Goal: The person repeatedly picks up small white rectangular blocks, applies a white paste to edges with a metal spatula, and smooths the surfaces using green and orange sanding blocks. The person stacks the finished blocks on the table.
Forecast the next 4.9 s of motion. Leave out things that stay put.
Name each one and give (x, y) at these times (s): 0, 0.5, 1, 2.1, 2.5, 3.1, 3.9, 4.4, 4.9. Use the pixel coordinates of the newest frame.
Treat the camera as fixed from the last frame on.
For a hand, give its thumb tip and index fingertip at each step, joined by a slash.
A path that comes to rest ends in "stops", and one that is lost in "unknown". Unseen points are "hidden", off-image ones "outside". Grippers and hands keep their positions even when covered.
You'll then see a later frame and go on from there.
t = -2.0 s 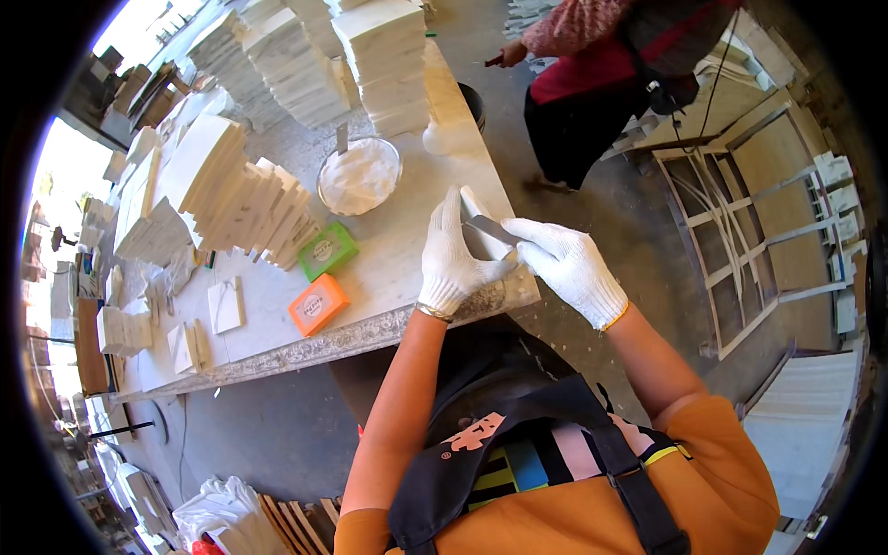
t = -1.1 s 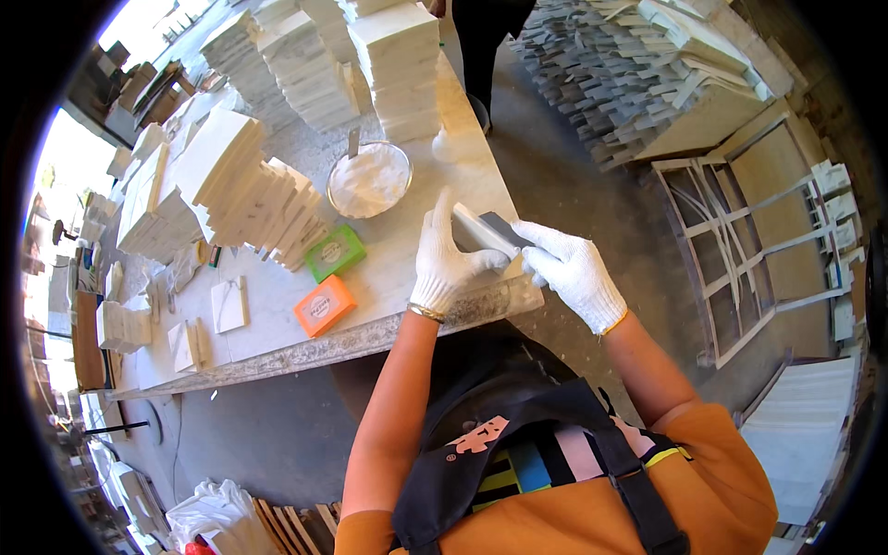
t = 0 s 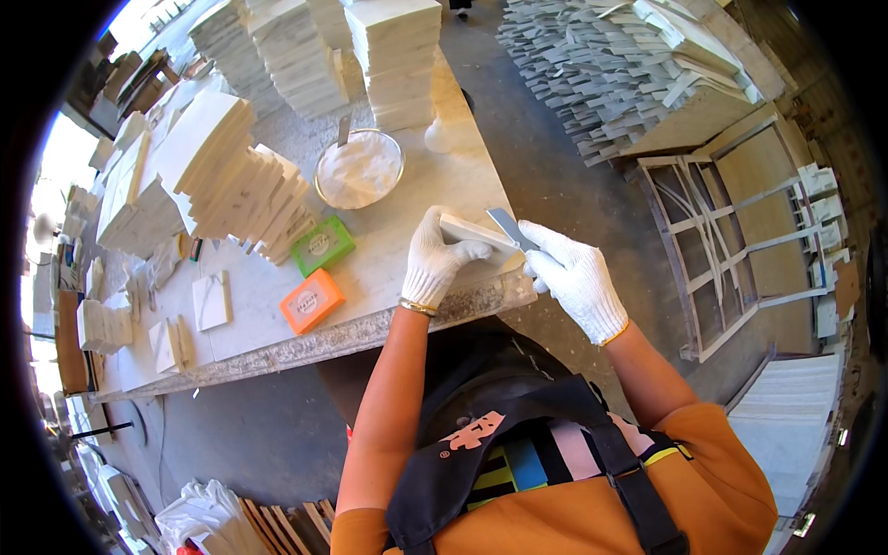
white square marble tile: (479, 240) (479, 239) (473, 237) (468, 294) (407, 321) (368, 359) (380, 384) (395, 287) (402, 254)
flat metal spatula blade: (511, 229) (516, 217) (486, 232) (539, 242) (411, 188) (376, 189) stops
left hand: (490, 249)/(460, 225) (491, 248)/(461, 223) (488, 246)/(459, 223) (452, 281)/(450, 266) (385, 319)/(384, 301) (344, 362)/(350, 336) (364, 359)/(392, 355) (383, 335)/(344, 286) (402, 263)/(388, 248)
right hand: (533, 255)/(522, 227) (538, 244)/(529, 218) (515, 255)/(506, 226) (560, 260)/(552, 249) (436, 193)/(430, 178) (379, 275)/(362, 230) (385, 378)/(350, 349) (413, 290)/(412, 271) (436, 255)/(422, 241)

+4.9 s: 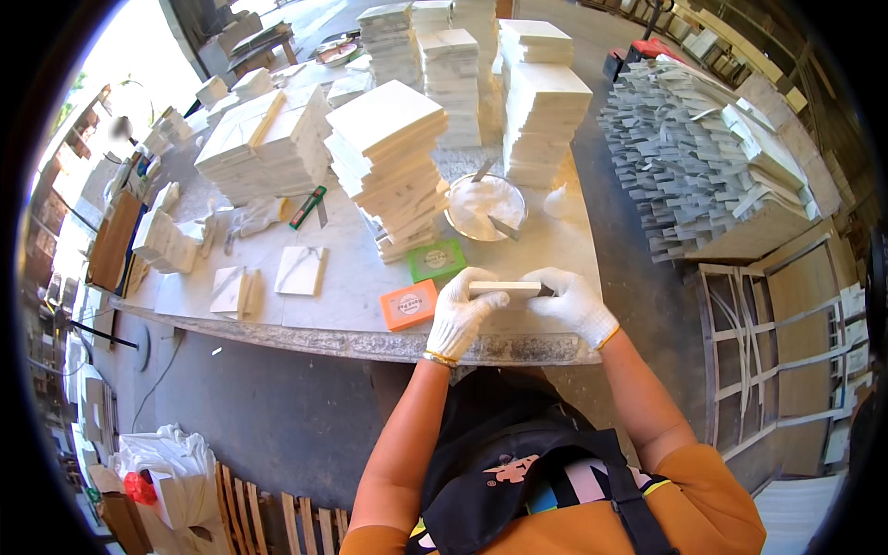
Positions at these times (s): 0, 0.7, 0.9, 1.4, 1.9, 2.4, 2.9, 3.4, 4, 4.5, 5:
flat metal spatula blade: (504, 228) (497, 218) (498, 219) (526, 218) (512, 284) (521, 288) (522, 280) (528, 278) (526, 280) (522, 292) (521, 279)
right hand: (533, 301)/(524, 286) (505, 220)/(505, 221) (508, 221)/(507, 222) (552, 223)/(548, 218) (533, 276)/(514, 270) (544, 281)/(524, 274) (545, 287)/(530, 272) (555, 286)/(539, 267) (551, 280)/(532, 269) (547, 286)/(526, 279) (545, 292)/(535, 273)

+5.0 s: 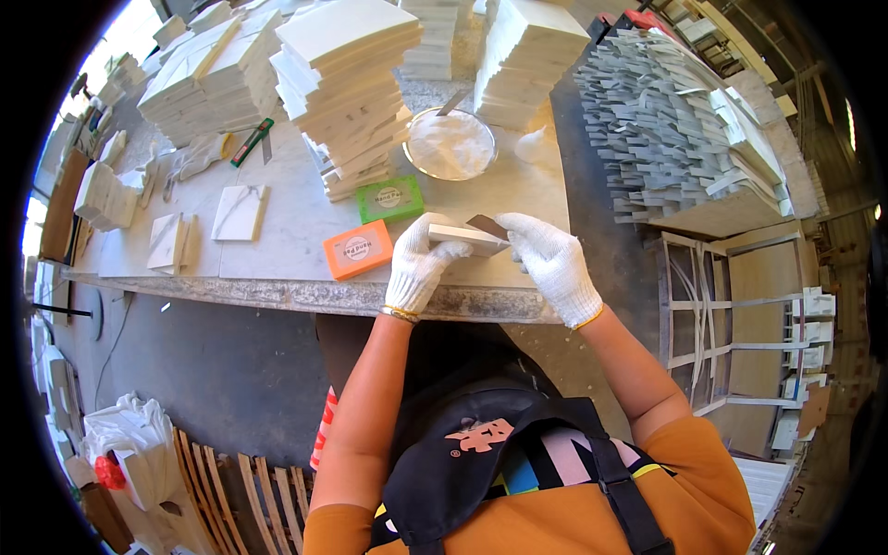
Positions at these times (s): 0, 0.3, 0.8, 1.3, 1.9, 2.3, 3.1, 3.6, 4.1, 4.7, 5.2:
white square marble tile: (469, 240) (470, 238) (466, 240) (472, 240) (469, 239) (467, 248) (411, 302) (423, 315) (437, 314) (548, 284) (548, 273)
flat metal spatula blade: (488, 226) (501, 226) (464, 235) (511, 225) (491, 232) (535, 172) (474, 160) stops
left hand: (465, 247)/(456, 230) (466, 248)/(457, 230) (467, 246)/(458, 227) (467, 247)/(458, 231) (467, 244)/(459, 228) (459, 247)/(452, 230) (381, 293)/(389, 275) (385, 303)/(397, 289) (403, 298)/(413, 287) (515, 281)/(498, 260) (551, 314)/(546, 259)
right hand: (514, 242)/(504, 220) (523, 243)/(515, 221) (493, 253)/(486, 226) (529, 243)/(523, 219) (508, 253)/(502, 228) (552, 197)/(546, 172) (434, 249)/(434, 188) (491, 226)/(495, 188) (477, 293)/(470, 296) (574, 294)/(563, 303) (570, 287)/(563, 305)

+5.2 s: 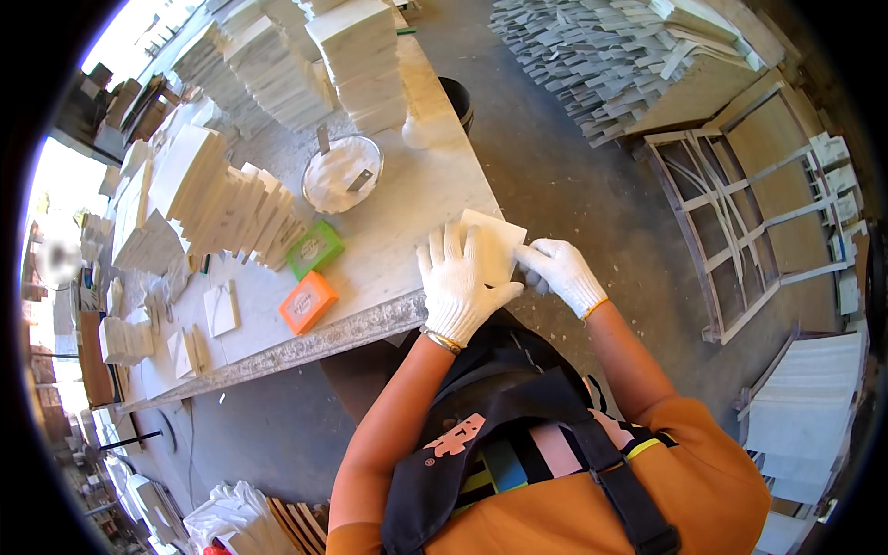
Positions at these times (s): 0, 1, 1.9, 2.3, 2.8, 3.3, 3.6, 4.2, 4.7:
flat metal spatula blade: (359, 180) (381, 164) (510, 236) (513, 233) (510, 230) (502, 239) (494, 248) (494, 260) (493, 243)
left hand: (509, 284)/(477, 234) (496, 277)/(469, 228) (490, 278)/(470, 225) (491, 278)/(471, 226) (490, 280)/(470, 229) (489, 281)/(471, 228) (490, 279)/(470, 227) (490, 278)/(469, 225) (514, 262)/(459, 209)
right hand: (519, 249)/(526, 268) (400, 156)/(404, 153) (532, 245)/(517, 228) (523, 261)/(507, 242) (533, 241)/(518, 225) (527, 248)/(511, 231) (518, 260)/(503, 244) (515, 268)/(501, 248) (520, 276)/(509, 233)

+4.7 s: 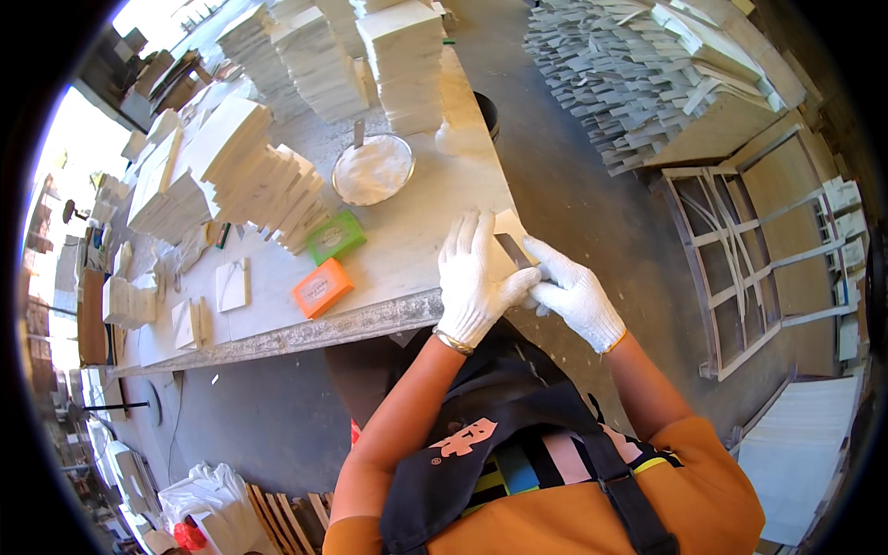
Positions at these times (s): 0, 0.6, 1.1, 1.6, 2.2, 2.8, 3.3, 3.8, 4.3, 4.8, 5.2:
white square marble tile: (505, 244) (497, 250) (497, 250) (497, 250) (509, 248) (490, 307) (451, 347) (413, 356) (343, 384) (334, 393) (339, 395)
flat metal spatula blade: (513, 251) (425, 263) (386, 173) (382, 183) stops
green sanding block: (334, 237) (334, 237) (334, 237) (334, 237) (334, 237) (334, 237) (334, 237) (334, 237) (334, 237) (341, 236) (381, 233)
left hand: (531, 272)/(483, 215) (456, 263)/(461, 255) (388, 308)/(401, 310) (462, 330)/(430, 290) (510, 283)/(491, 222) (400, 303)/(484, 297) (446, 345)/(449, 322) (408, 353)/(414, 331) (338, 384)/(342, 365) (330, 392)/(333, 374) (331, 391)/(338, 375)
right hand: (535, 286)/(528, 244) (467, 276)/(454, 235) (396, 176)/(387, 168) (488, 188)/(496, 181) (547, 249)/(533, 231) (498, 282)/(492, 275) (481, 266)/(474, 288) (456, 260)/(449, 267) (344, 294)/(314, 263) (369, 240)/(340, 214) (401, 247)/(389, 209)

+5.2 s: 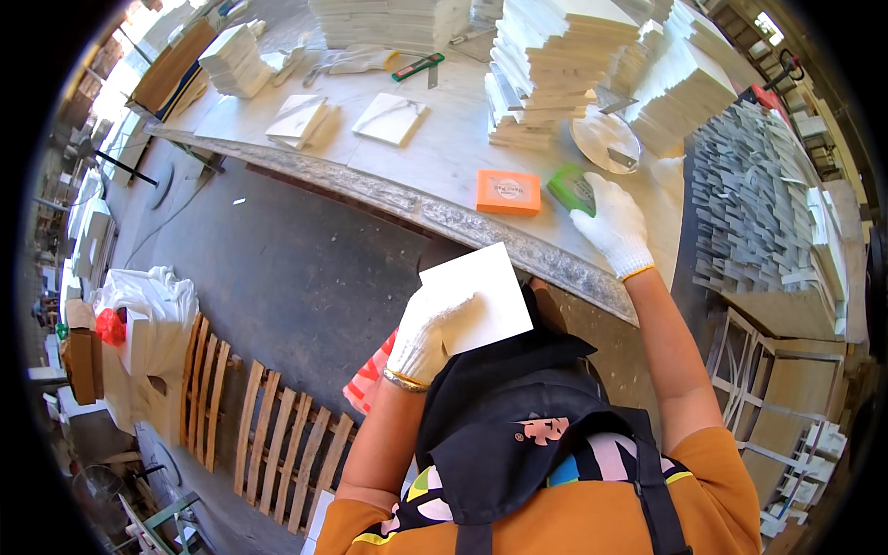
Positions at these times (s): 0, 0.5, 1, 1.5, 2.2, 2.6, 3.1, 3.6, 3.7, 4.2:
white square marble tile: (476, 298) (524, 322) (545, 335) (546, 331) (548, 338) (541, 335) (535, 333) (535, 291) (536, 296) (540, 307)
green sanding block: (573, 190) (574, 266) (602, 286) (590, 299) (613, 297) (630, 299) (595, 305) (608, 307) (618, 309) (628, 298)
left hand: (456, 288)/(468, 277) (510, 306)/(517, 294) (534, 325)/(539, 308) (543, 330)/(546, 312) (542, 332)/(544, 315) (537, 330)/(536, 312) (518, 295)/(532, 296) (521, 285)/(525, 280) (521, 288)/(525, 283) (529, 305)/(523, 292)
right hand: (582, 214)/(593, 178) (577, 319)/(594, 248) (593, 336)/(612, 273) (589, 342)/(606, 287) (602, 346)/(625, 280) (635, 331)/(634, 275) (622, 338)/(594, 276) (619, 338)/(604, 281) (633, 339)/(613, 285) (622, 346)/(636, 279)

